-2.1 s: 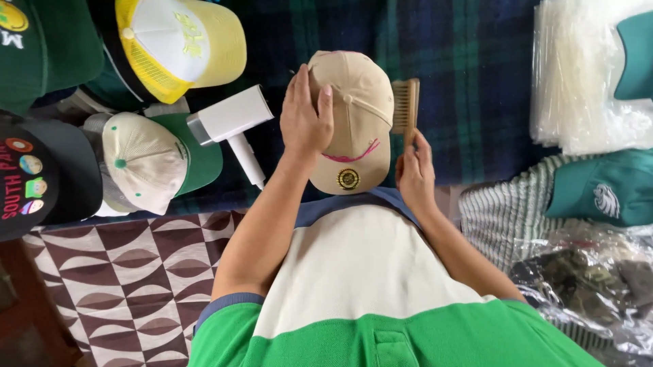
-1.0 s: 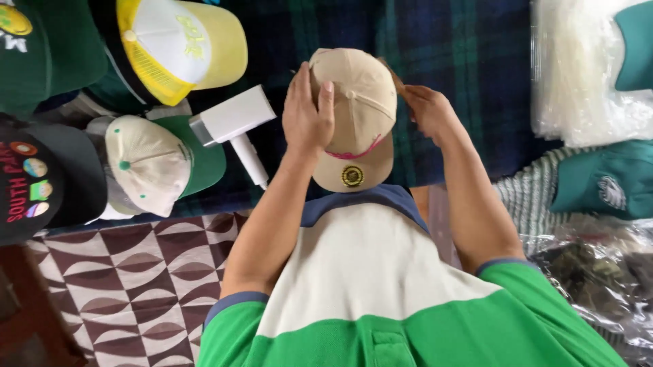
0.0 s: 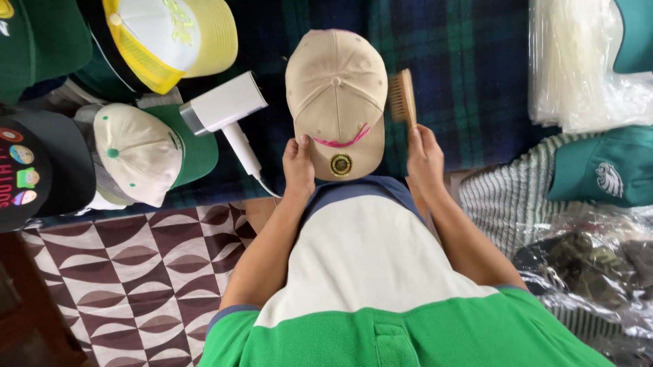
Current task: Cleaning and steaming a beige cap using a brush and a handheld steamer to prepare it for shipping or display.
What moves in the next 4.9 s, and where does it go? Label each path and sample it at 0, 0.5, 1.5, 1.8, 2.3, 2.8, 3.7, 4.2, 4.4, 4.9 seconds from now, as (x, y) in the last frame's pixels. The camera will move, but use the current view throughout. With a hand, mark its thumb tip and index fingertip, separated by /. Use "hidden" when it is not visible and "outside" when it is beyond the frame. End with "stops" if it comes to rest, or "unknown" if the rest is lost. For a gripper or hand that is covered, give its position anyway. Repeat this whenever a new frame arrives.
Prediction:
wooden cleaning brush: (404, 102) (391, 65) (299, 24) (312, 32) (280, 47) (305, 29) (279, 88) (277, 118) (282, 112) (279, 70)
left hand: (302, 137)/(308, 146) (305, 138)/(309, 149) (281, 55)/(280, 52) (290, 47)/(287, 66) (262, 59)/(257, 73) (289, 27)/(280, 52) (273, 116)/(279, 138) (272, 138)/(279, 158) (278, 134)/(285, 154) (272, 91)/(272, 111)
right hand: (414, 130)/(411, 125) (413, 72)/(412, 78) (346, 94)/(344, 89) (354, 93)/(348, 90) (358, 88)/(351, 81) (363, 81)/(355, 79) (359, 48)/(351, 33) (359, 46)/(352, 30) (359, 46)/(351, 28) (369, 45)/(364, 37)

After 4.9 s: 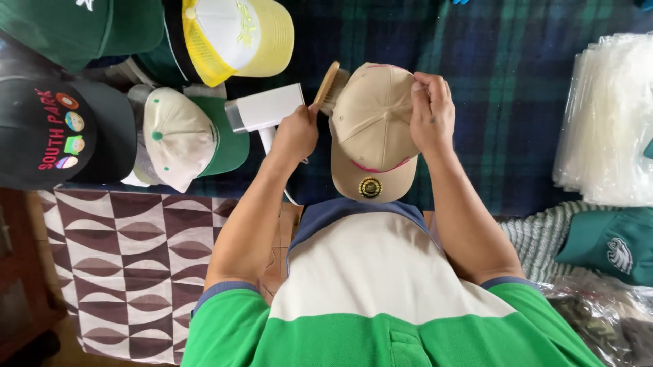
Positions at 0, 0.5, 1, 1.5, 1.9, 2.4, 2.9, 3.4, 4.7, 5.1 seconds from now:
wooden cleaning brush: (326, 90) (352, 65) (320, 120) (317, 133) (348, 83) (409, 96) (400, 58) (329, 80) (308, 153) (387, 155)
beige baseball cap: (375, 129) (375, 127) (376, 128) (377, 128) (377, 131) (379, 128) (377, 130) (379, 125) (389, 121) (389, 121)
left hand: (316, 108)/(311, 126) (333, 61)/(322, 82) (310, 146)/(311, 161) (306, 161)/(308, 171) (327, 112)/(318, 121) (386, 101)/(357, 109) (384, 48)/(356, 67) (313, 105)/(297, 113) (311, 181)/(316, 191) (395, 184)/(394, 178)
right hand: (419, 84)/(415, 76) (427, 85)/(418, 83) (426, 86)/(418, 85) (429, 85)/(420, 84) (428, 88)/(419, 85) (431, 88)/(415, 80) (426, 99)/(418, 93) (434, 89)/(425, 81) (438, 92)/(436, 93) (391, 199)/(384, 182)

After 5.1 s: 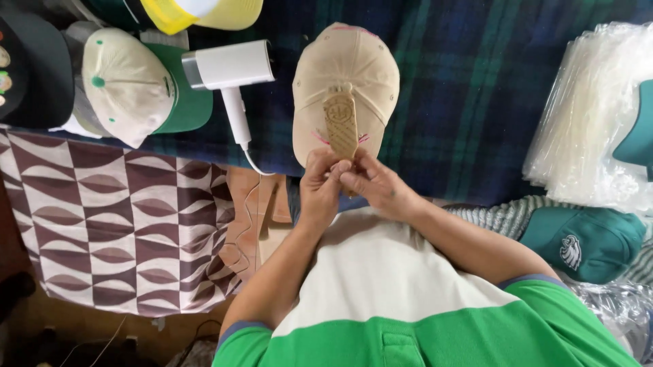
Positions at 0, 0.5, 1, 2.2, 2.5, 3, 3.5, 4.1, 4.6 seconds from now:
wooden cleaning brush: (342, 131) (437, 92) (412, 137) (422, 146) (354, 157) (388, 116) (424, 108) (393, 163) (446, 134)
left hand: (346, 162)/(346, 156) (304, 143)/(297, 129) (302, 139)/(305, 133) (302, 137)/(304, 133) (302, 138)/(304, 134) (303, 136)/(306, 131) (304, 140)/(306, 134) (303, 139)/(305, 135) (282, 145)/(282, 144)
right hand: (342, 177)/(338, 159) (443, 123)/(442, 129) (415, 160)/(426, 161) (432, 165)/(444, 164) (373, 160)/(384, 158) (389, 140)/(397, 145) (425, 140)/(408, 150) (396, 184)/(404, 184) (444, 166)/(447, 176)

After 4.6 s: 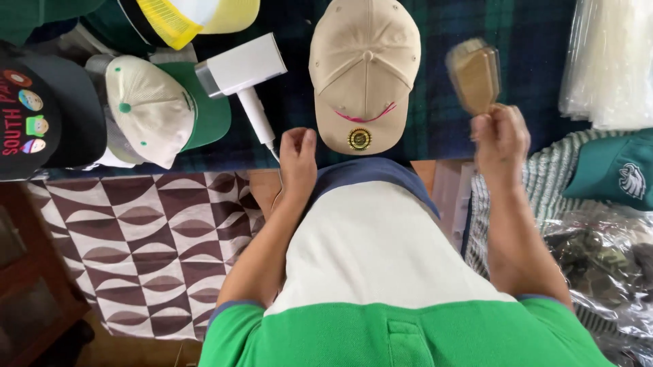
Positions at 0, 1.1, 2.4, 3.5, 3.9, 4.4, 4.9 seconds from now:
wooden cleaning brush: (475, 82) (354, 152) (335, 158) (244, 100) (342, 145) (430, 124) (415, 131)
beige baseball cap: (364, 72) (355, 77) (349, 77) (355, 79) (362, 77) stops
left hand: (308, 132)/(307, 132) (333, 154)/(319, 158) (315, 159)/(300, 163) (268, 132)/(267, 133) (325, 154)/(321, 144) (322, 127)/(327, 126) (328, 127)/(333, 127)
right hand: (479, 116)/(484, 126) (367, 25)/(360, 7) (363, 25)/(378, 38) unknown

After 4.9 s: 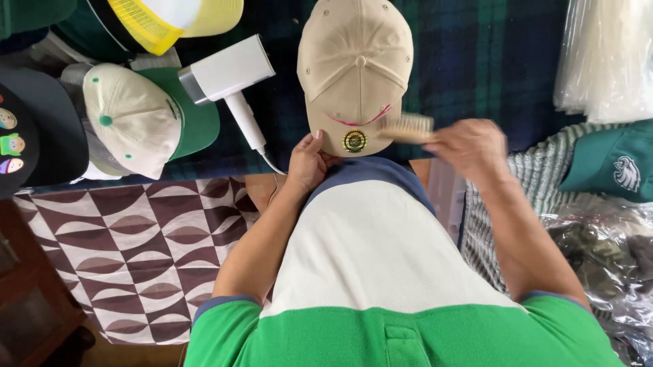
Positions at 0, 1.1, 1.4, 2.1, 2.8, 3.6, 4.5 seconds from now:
wooden cleaning brush: (410, 131) (421, 33) (364, 70) (436, 32) (444, 52) (374, 34) (418, 32)
left hand: (321, 129)/(327, 129) (316, 133)/(321, 138) (318, 128)/(324, 136) outside outside (326, 133)/(319, 119) (319, 132)/(319, 129)
right hand: (429, 141)/(438, 135) (424, 71)/(434, 81) (390, 94)/(406, 103) (441, 74)/(436, 70) (445, 85)/(436, 81) (406, 59)/(402, 46) (428, 74)/(418, 75)

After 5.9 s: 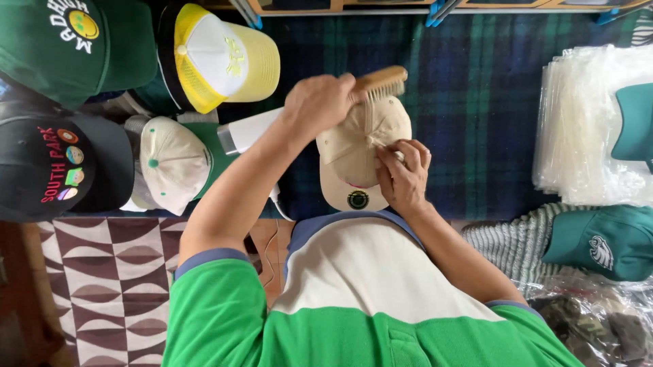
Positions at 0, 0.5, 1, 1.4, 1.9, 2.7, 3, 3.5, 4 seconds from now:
wooden cleaning brush: (375, 84) (316, 117) (392, 133) (437, 116) (434, 121) stops
white handheld steamer: (250, 133) (250, 133) (250, 133) (259, 129) (264, 126) (408, 85) (386, 84) (373, 78) (358, 84)
left hand: (363, 93)/(343, 94) (315, 144)/(306, 153) (365, 184)/(370, 169) (273, 157)/(250, 155) (281, 150)/(271, 146) (362, 99)/(365, 78) (345, 107)/(341, 80) (334, 107)/(337, 76) (327, 114)/(318, 91)
right hand: (379, 156)/(378, 145) (379, 155)/(379, 147) (372, 185)/(384, 169) (430, 144)/(443, 134) (383, 149)/(400, 125) (358, 141)/(406, 105) (358, 143)/(407, 101) stops

